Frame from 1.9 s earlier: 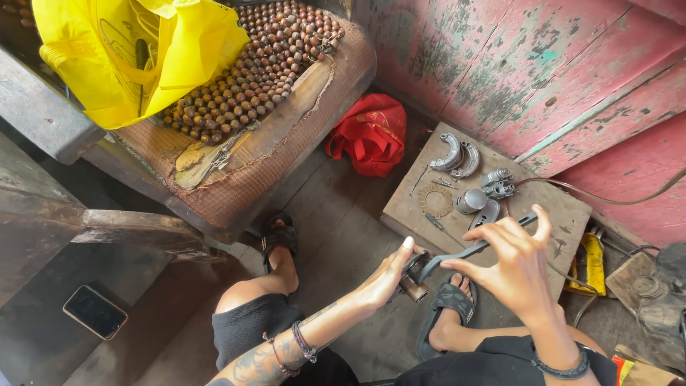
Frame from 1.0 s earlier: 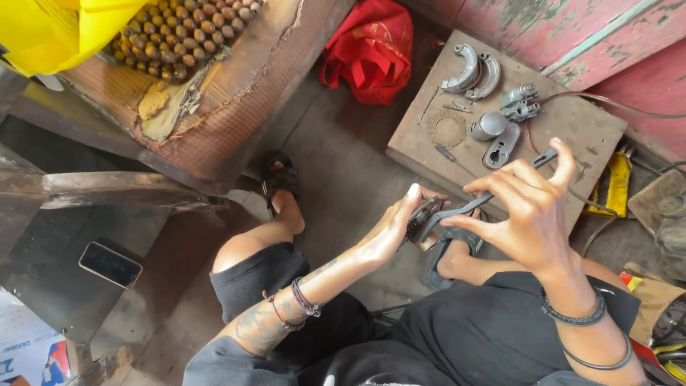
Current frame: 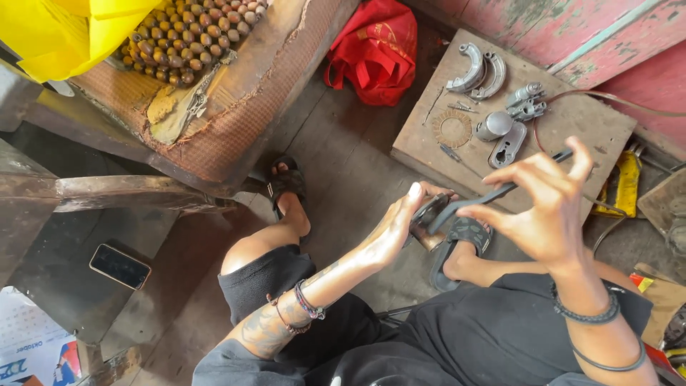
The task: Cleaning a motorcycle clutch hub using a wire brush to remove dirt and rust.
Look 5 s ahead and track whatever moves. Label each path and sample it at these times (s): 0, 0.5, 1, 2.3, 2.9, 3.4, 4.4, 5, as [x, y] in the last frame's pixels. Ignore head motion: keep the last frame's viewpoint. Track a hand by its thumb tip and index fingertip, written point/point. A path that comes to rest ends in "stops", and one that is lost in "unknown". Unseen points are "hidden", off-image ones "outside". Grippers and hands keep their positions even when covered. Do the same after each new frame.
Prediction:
gray-handled wire brush: [495, 194] [485, 198] [507, 187] [500, 189] [482, 201] [447, 217] [453, 220] [466, 213]
left hand: [413, 185]/[451, 201] [416, 186]/[451, 202] [417, 188]/[452, 204] [411, 188]/[449, 203] [412, 185]/[453, 201] [397, 178]/[447, 192] [396, 178]/[461, 195] [389, 176]/[456, 196]
right hand: [461, 210]/[487, 186] [455, 219]/[477, 192] [473, 204]/[496, 180] [465, 209]/[494, 183] [445, 215]/[474, 194] [437, 221]/[449, 220] [441, 230]/[460, 234] [454, 214]/[472, 227]

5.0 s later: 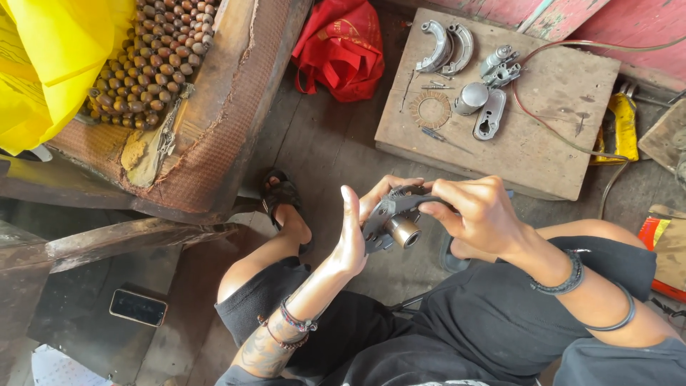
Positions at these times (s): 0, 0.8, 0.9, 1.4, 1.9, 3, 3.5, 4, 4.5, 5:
perforated metal clutch hub: [392, 220] [394, 204] [394, 203] [417, 184] [446, 169] [435, 185] [427, 183] [416, 175] [411, 191] [419, 187]
gray-handled wire brush: [433, 200] [476, 173] [455, 196] [453, 178] [453, 217] [445, 128] [458, 151] [447, 212] [440, 225] [453, 221]
left hand: [345, 183]/[421, 186] [340, 158]/[412, 157] [341, 157]/[413, 154] [382, 169]/[401, 148] [411, 193]/[410, 176] [397, 181]/[396, 180] [394, 175]/[391, 134] [415, 187]/[400, 154] [370, 157]/[386, 169] [361, 177]/[416, 176]
right hand: [419, 205]/[444, 213] [460, 204]/[462, 175] [417, 238]/[430, 186] [434, 176]/[423, 162] [447, 154]/[445, 172] [440, 165]/[429, 173] [446, 170]/[432, 172] [415, 198]/[421, 174] [417, 210]/[413, 187] [416, 209]/[425, 180]

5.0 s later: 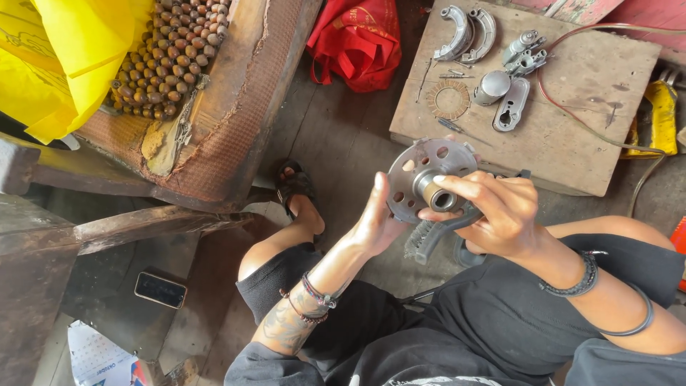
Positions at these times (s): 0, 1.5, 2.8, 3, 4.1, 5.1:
perforated metal clutch hub: [432, 182] [429, 205] [428, 208] [427, 207] [427, 211] [428, 214]
gray-handled wire brush: [466, 218] [482, 186] [492, 181] [479, 194] [490, 183] [491, 185]
left hand: [373, 171]/[430, 170] [420, 183]/[462, 174] [417, 182]/[453, 178] [418, 182]/[456, 179] [416, 183]/[451, 180] [417, 187]/[452, 185]
right hand: [428, 205]/[438, 175] [431, 223]/[452, 200] [439, 208]/[465, 187] [431, 219]/[452, 198] [441, 210]/[461, 193] [439, 210]/[460, 194]

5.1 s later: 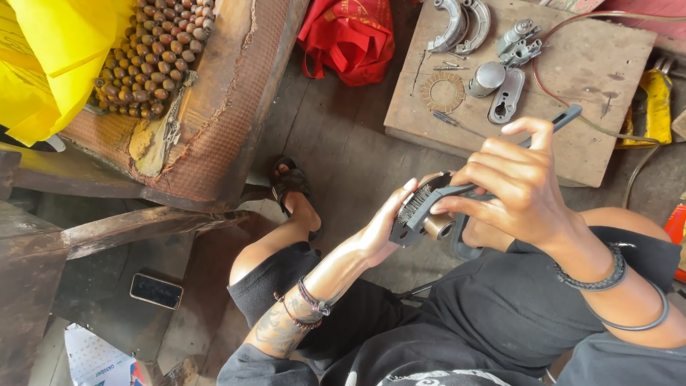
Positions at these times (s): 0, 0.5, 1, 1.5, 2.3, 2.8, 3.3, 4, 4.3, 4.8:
perforated metal clutch hub: [422, 210] [420, 205] [423, 208] [423, 208] [424, 205] [429, 212] [420, 205] [393, 174] [390, 173] [382, 171]
gray-handled wire brush: [485, 180] [480, 180] [485, 178] [484, 181] [481, 184] [503, 164] [520, 152] [515, 152] [480, 170] [460, 193]
left hand: [410, 183]/[447, 180] [407, 180]/[447, 173] [413, 183]/[450, 175] [411, 179]/[450, 176] [412, 182]/[449, 172] [404, 170]/[454, 181] [389, 161]/[450, 169] [346, 156]/[405, 118] [353, 178]/[396, 113] [346, 182]/[378, 114]
right hand: [433, 206]/[453, 190] [434, 208]/[455, 192] [436, 208]/[457, 192] [437, 210]/[459, 192] [434, 214]/[456, 198] [449, 187]/[474, 174] [473, 167]/[497, 159] [459, 174]/[486, 163] [430, 194]/[457, 182] [417, 204]/[447, 195]

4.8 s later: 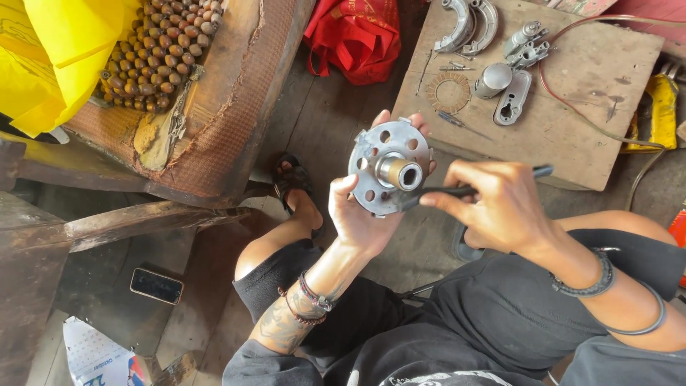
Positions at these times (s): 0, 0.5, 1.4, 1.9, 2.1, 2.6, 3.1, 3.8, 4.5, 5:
perforated metal clutch hub: [390, 168] [393, 176] [390, 170] [387, 169] [390, 174] [391, 175] [387, 172] [432, 204] [414, 196] [422, 199]
gray-handled wire brush: [467, 191] [461, 192] [465, 188] [417, 199] [413, 203] [410, 204] [413, 204] [512, 156] [537, 165] [497, 202]
left hand: [354, 179]/[386, 111] [366, 184]/[394, 124] [353, 170]/[382, 115] [351, 157]/[380, 116] [357, 168]/[385, 123] [358, 170]/[383, 123] [351, 165]/[379, 120] [415, 192]/[462, 161] [370, 171]/[453, 136] [393, 200]/[441, 134]
right hand: [424, 202]/[454, 193] [425, 204]/[449, 195] [434, 195]/[443, 166] [424, 202]/[425, 196] [420, 209]/[414, 202] [417, 212]/[414, 202] [424, 208]/[418, 204] [449, 180]/[478, 173] [532, 153]/[535, 150] [452, 220]/[478, 206]

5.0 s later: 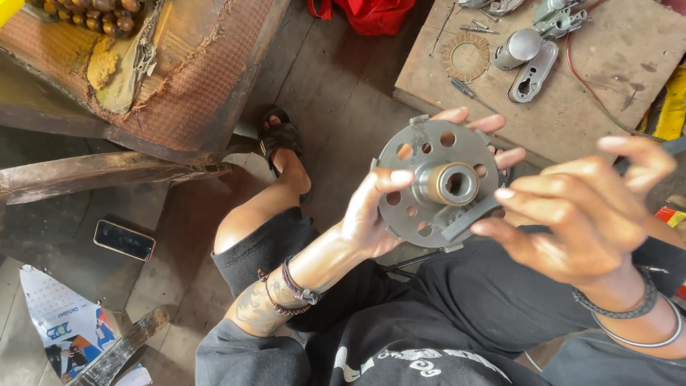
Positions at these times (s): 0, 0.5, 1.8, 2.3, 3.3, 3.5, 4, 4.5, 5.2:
gray-handled wire brush: [525, 195] [502, 198] [535, 182] [537, 194] [538, 192] [526, 202] [542, 195] [530, 203] [526, 194]
left hand: [408, 182]/[465, 110] [402, 172]/[427, 100] [424, 180]/[461, 112] [430, 191]/[461, 117] [433, 196]/[473, 131] [431, 194]/[473, 134] [413, 184]/[464, 130] [407, 173]/[455, 121] [401, 176]/[432, 159]
right hand: [469, 211]/[501, 197] [464, 205]/[504, 203] [487, 196]/[525, 182] [485, 207]/[531, 187] [485, 205]/[536, 188] [472, 216]/[516, 203] [492, 202]/[538, 188] [458, 225]/[502, 204] [460, 210]/[502, 189]

